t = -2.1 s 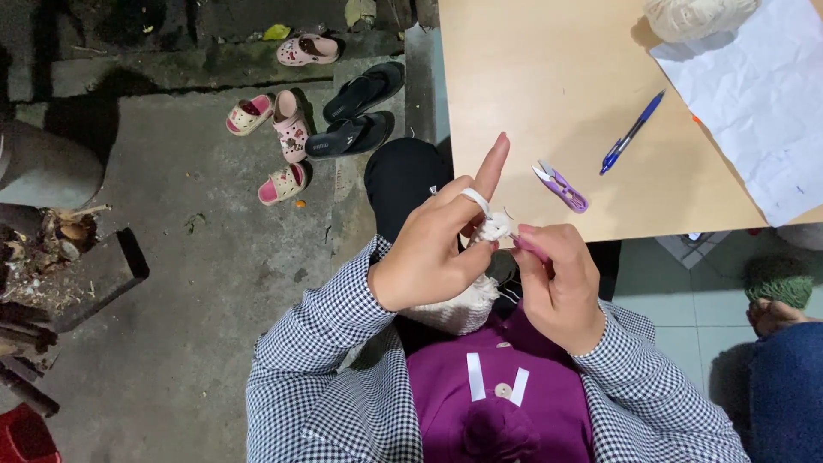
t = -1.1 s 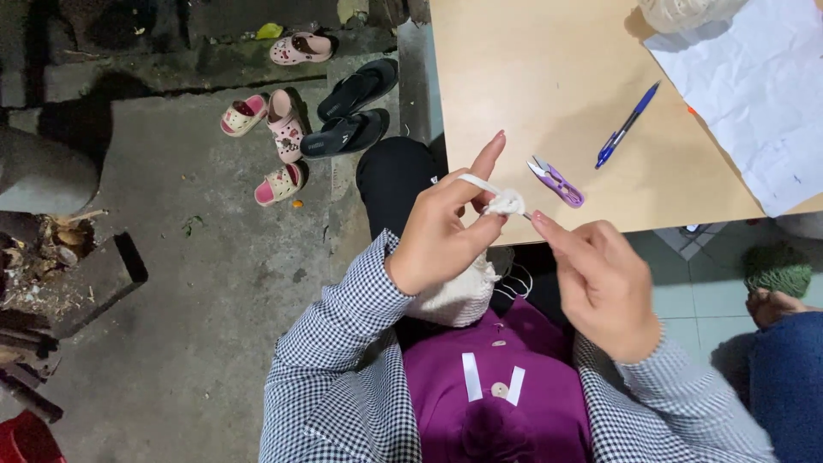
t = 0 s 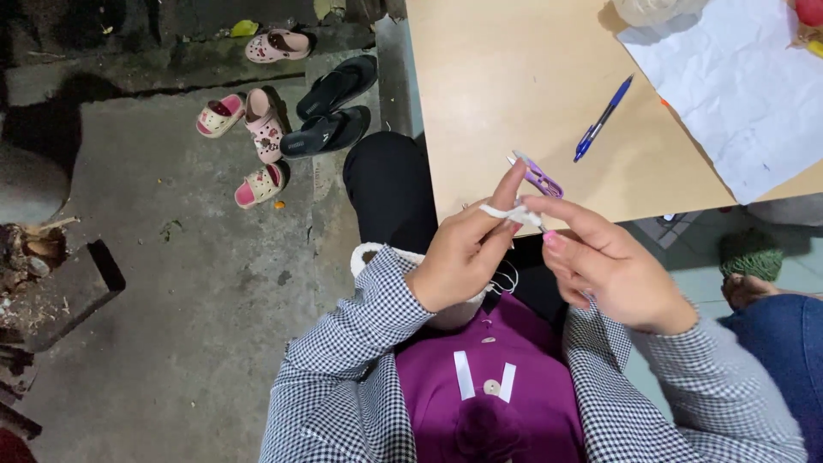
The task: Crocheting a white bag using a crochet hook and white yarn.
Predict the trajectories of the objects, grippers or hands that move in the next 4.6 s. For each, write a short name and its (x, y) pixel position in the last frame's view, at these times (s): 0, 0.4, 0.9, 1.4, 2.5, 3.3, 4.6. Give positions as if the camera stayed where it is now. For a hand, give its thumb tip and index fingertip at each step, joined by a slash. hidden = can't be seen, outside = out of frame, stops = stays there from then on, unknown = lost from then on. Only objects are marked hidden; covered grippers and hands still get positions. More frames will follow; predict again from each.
pink-handled crochet hook: (549, 237) (551, 225) (558, 223) (568, 232) (579, 242) (565, 229) (495, 238)
white crocheted bag: (453, 286) (456, 281) (454, 284) (456, 285) (451, 286) (458, 285) (430, 282)
left hand: (512, 227)/(528, 185) (527, 217)/(531, 185) (527, 217)/(526, 203) (526, 231)/(519, 231) (521, 238)/(510, 235) (528, 219)/(542, 210) (474, 254)/(461, 239)
right hand: (550, 240)/(521, 200) (555, 229)/(540, 190) (563, 227)/(554, 210) (609, 246)/(573, 227) (592, 239)/(565, 235) (565, 233)/(551, 201) (538, 223)/(487, 234)

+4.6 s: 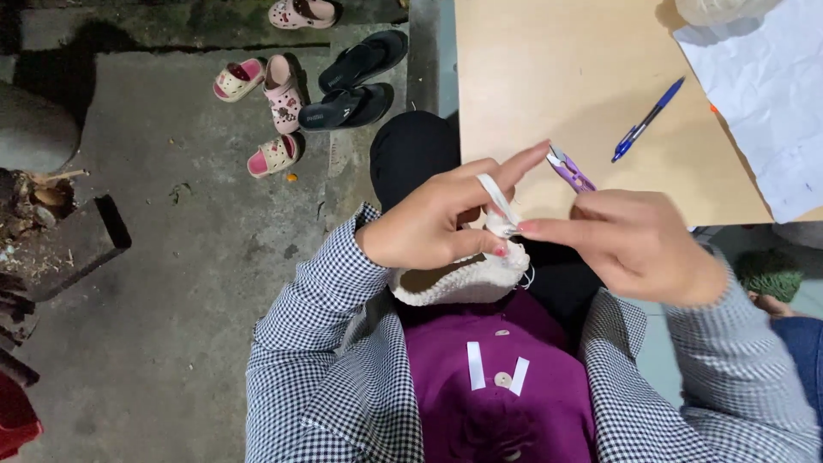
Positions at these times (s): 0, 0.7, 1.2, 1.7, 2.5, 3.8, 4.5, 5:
pink-handled crochet hook: (534, 233) (589, 255) (550, 246) (552, 247) (556, 248) (559, 251) (588, 242) (609, 240)
white crocheted bag: (465, 273) (485, 282) (520, 264) (500, 274) (495, 276) (508, 273) (527, 269) (530, 274)
left hand: (515, 248)/(503, 232) (524, 253)/(563, 190) (537, 244)/(522, 187) (515, 216)/(536, 191) (522, 217)/(555, 191) (523, 218)/(499, 235) (537, 219)/(526, 226) (559, 234)/(580, 183)
right hand: (580, 223)/(528, 229) (596, 254)/(543, 233) (552, 255)/(536, 227) (556, 251)/(542, 233) (564, 243)/(549, 232) (543, 246)/(546, 231) (604, 264)/(590, 251) (615, 252)/(590, 214)

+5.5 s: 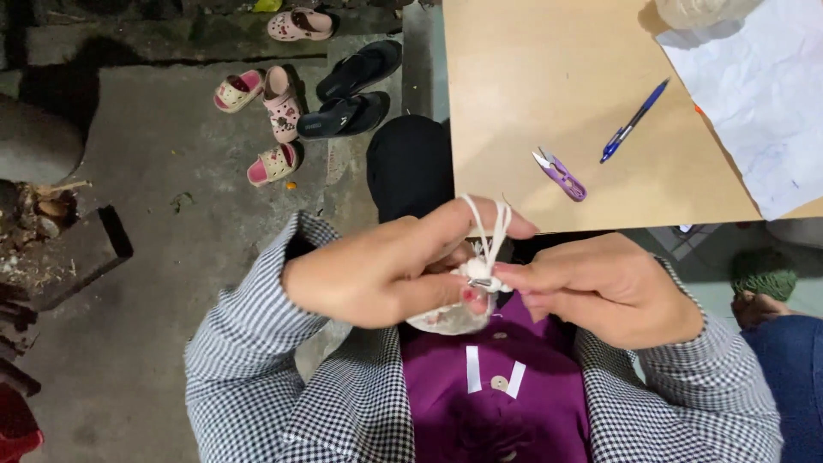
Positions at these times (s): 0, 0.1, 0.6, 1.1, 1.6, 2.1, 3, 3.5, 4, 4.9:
pink-handled crochet hook: (512, 286) (512, 273) (549, 203) (521, 225) (526, 219) (534, 227) (571, 240) (587, 255) (593, 266) (588, 268)
white crocheted bag: (460, 298) (454, 288) (451, 260) (455, 268) (456, 264) (445, 265) (450, 282) (464, 285) stops
left hand: (475, 283)/(523, 223) (470, 271)/(512, 228) (457, 202)/(480, 183) (514, 241)/(475, 200) (462, 231)/(489, 231) (528, 239)/(510, 176) (526, 238)/(515, 235) (545, 251)/(526, 242) (533, 260)/(520, 252) (531, 258)/(534, 253)
right hand: (526, 305)/(499, 267) (515, 279)/(486, 257) (556, 210)/(546, 165) (531, 234)/(510, 194) (540, 231)/(516, 191) (541, 235)/(542, 188) (578, 259)/(577, 240) (592, 273)/(594, 256) (610, 279)/(605, 265) (608, 282)/(598, 270)

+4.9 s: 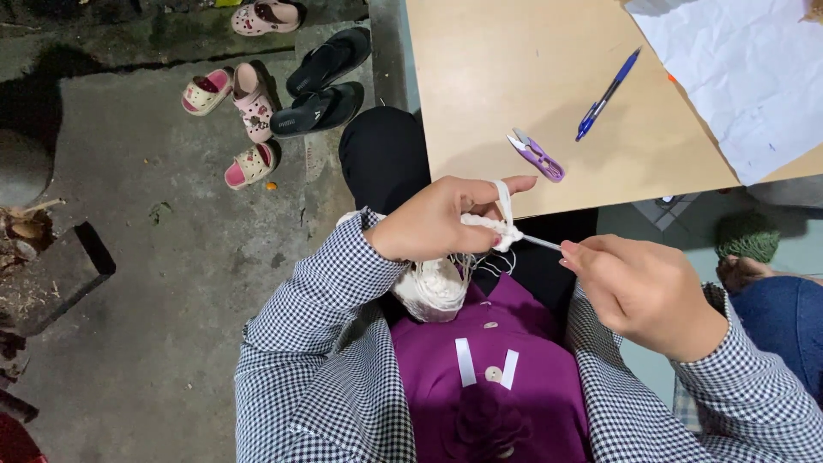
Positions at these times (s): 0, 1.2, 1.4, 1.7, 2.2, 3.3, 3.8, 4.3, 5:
pink-handled crochet hook: (561, 248) (559, 249) (560, 245) (560, 248) (566, 254) (556, 186) (549, 210) (508, 230) (487, 238)
white crocheted bag: (432, 277) (433, 275) (434, 278) (432, 275) (436, 278) (454, 268) (468, 263) (443, 269) (420, 280)
left hand: (501, 243)/(503, 238) (502, 242)/(496, 241) (508, 243)/(500, 238) (500, 240)/(503, 237) (515, 235)/(535, 213) (511, 223)/(512, 216) (514, 238)/(509, 215) (432, 166)/(449, 154) (448, 270)/(450, 184)
right hand: (581, 261)/(570, 249) (573, 267)/(576, 273) (568, 260)/(566, 250) (572, 264)/(566, 249) (577, 261)/(560, 244) (563, 206)/(557, 179) (498, 227)/(507, 197) (488, 246)/(488, 246) (465, 259)/(476, 263)

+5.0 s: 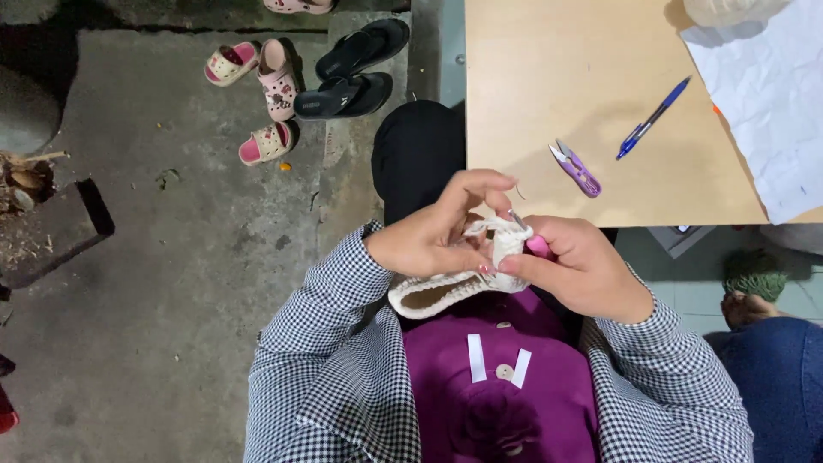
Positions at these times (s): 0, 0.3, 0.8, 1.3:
pink-handled crochet hook: (535, 243) (547, 228) (555, 232) (547, 237)
white crocheted bag: (463, 277) (467, 266) (496, 259) (474, 277)
left hand: (492, 270)/(509, 184) (483, 223)/(487, 210) (538, 240)/(541, 173) (528, 241)/(526, 228)
right hand: (510, 261)/(521, 266) (524, 240)/(517, 226) (561, 235)/(557, 212) (562, 242)/(541, 227)

